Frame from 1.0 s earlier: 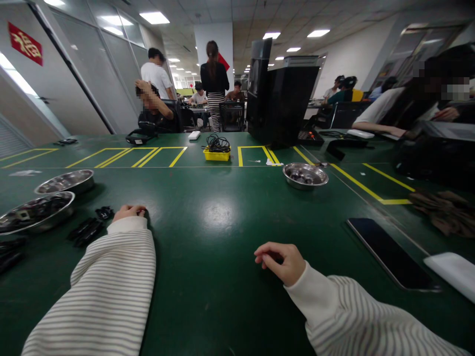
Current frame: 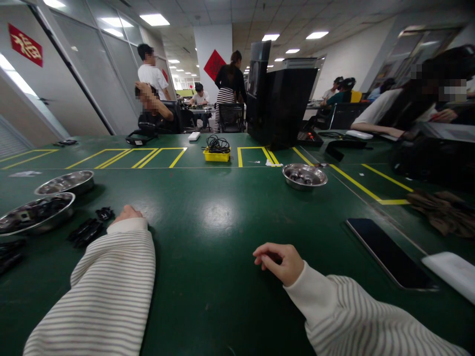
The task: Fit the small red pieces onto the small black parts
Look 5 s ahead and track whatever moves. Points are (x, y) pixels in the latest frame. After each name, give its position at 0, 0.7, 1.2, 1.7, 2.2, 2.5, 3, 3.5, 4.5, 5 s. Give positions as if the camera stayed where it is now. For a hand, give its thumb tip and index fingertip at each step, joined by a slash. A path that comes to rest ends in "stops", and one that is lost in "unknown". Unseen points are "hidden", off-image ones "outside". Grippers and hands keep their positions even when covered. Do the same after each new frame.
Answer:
small red cap: hidden (142, 211) (142, 211) (149, 212) (155, 212) (181, 226) (257, 263) stops
right hand: (261, 257)/(253, 258) (262, 256)/(254, 257) (278, 244)/(272, 243) (280, 244)/(274, 245) (278, 244)/(272, 246) (274, 247)/(267, 248) (258, 268)/(257, 265) (263, 266)/(259, 257) (259, 264)/(262, 264) (257, 261)/(260, 262)

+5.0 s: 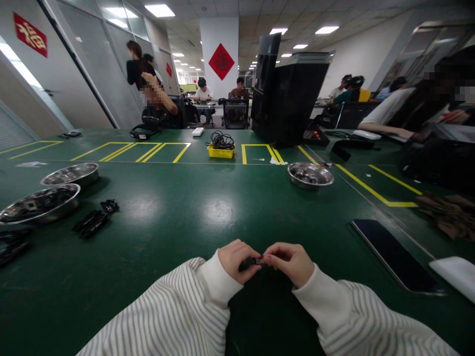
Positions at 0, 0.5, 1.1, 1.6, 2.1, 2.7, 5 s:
small black switch part: (258, 261) (253, 255) (248, 253) (176, 208) hidden hidden hidden
small red cap: (264, 260) (260, 253) (255, 251) hidden hidden hidden hidden
smartphone: (395, 255) (395, 255) (395, 255) (395, 255) (392, 252) (373, 242) (373, 228)
left hand: (260, 263)/(259, 260) (255, 257)/(257, 251) (250, 257)/(255, 251) (178, 208)/(178, 205) (141, 205)/(139, 206) (149, 203)/(146, 204) unknown
right hand: (262, 258)/(264, 260) (263, 255)/(257, 254) (265, 259)/(255, 251) (336, 236)/(340, 228) (371, 248)/(400, 255) (357, 240)/(384, 243) (359, 235)/(386, 223)

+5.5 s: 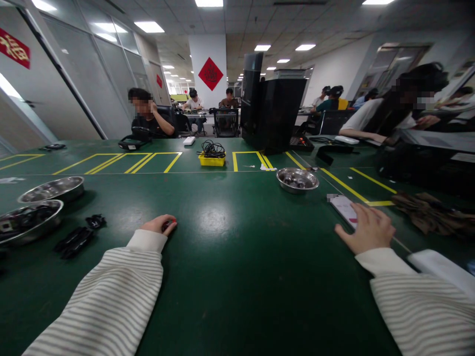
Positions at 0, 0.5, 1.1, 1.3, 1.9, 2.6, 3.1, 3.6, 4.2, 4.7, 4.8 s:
left hand: (174, 223)/(174, 221) (244, 259)/(245, 255) (245, 262)/(246, 245) (241, 253)/(253, 243) (235, 255)/(243, 247) (236, 259)/(240, 252) (243, 259)/(246, 252) stops
right hand: (338, 221)/(352, 205) (262, 250)/(253, 242) (259, 253)/(249, 244) (261, 248)/(253, 242) (246, 263)/(245, 256) (254, 258)/(250, 254) stops

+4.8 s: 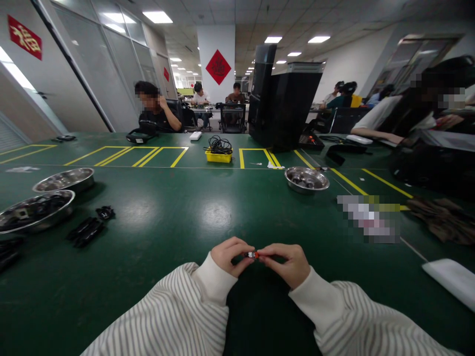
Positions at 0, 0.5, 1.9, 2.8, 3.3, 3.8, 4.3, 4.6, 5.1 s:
small black switch part: (251, 255) (250, 261) hidden hidden (165, 213) (165, 213) (165, 213) (165, 213) (186, 228)
small red cap: (257, 255) (256, 262) hidden hidden (155, 214) (153, 209) (253, 263) stops
left hand: (251, 258)/(254, 250) (250, 264)/(254, 256) (163, 208)/(162, 206) unknown

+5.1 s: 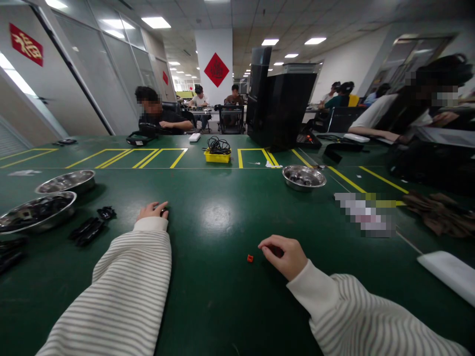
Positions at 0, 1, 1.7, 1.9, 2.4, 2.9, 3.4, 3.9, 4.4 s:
small black switch part: (186, 226) (240, 264) (243, 264) (245, 261) (245, 258) (247, 258) stops
small red cap: (250, 258) (251, 259) (253, 259) (255, 256) (255, 258) (260, 258) (257, 262) (255, 263) (253, 261)
left hand: (169, 212)/(171, 204) (245, 284)/(248, 257) (239, 268)/(241, 262) (240, 266)/(242, 259) (244, 262)/(245, 256) (244, 263)/(248, 257) (247, 266)/(251, 261) (247, 266)/(250, 262) (246, 264)/(247, 260)
right hand: (265, 247)/(259, 250) (258, 268)/(250, 259) (255, 260)/(249, 257) (259, 259)/(251, 252) (260, 264)/(252, 259) (261, 265)/(262, 259) (257, 269)/(251, 265) (253, 273)/(251, 262) (252, 268)/(251, 266)

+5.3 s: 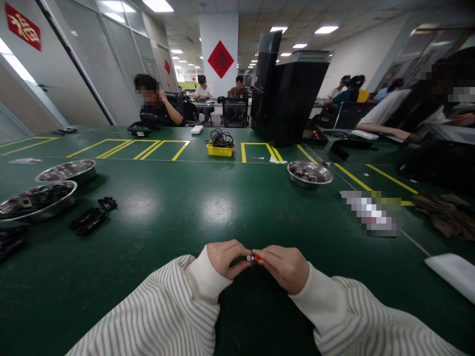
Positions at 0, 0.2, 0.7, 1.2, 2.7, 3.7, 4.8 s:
small black switch part: (249, 258) (249, 256) (249, 257) (248, 256) hidden (157, 202) (180, 206)
left hand: (251, 263)/(251, 256) (250, 261)/(250, 254) (251, 260)/(251, 254) (249, 259)/(253, 249) (224, 231)/(227, 225) (163, 200)/(162, 194) (188, 205)/(189, 203)

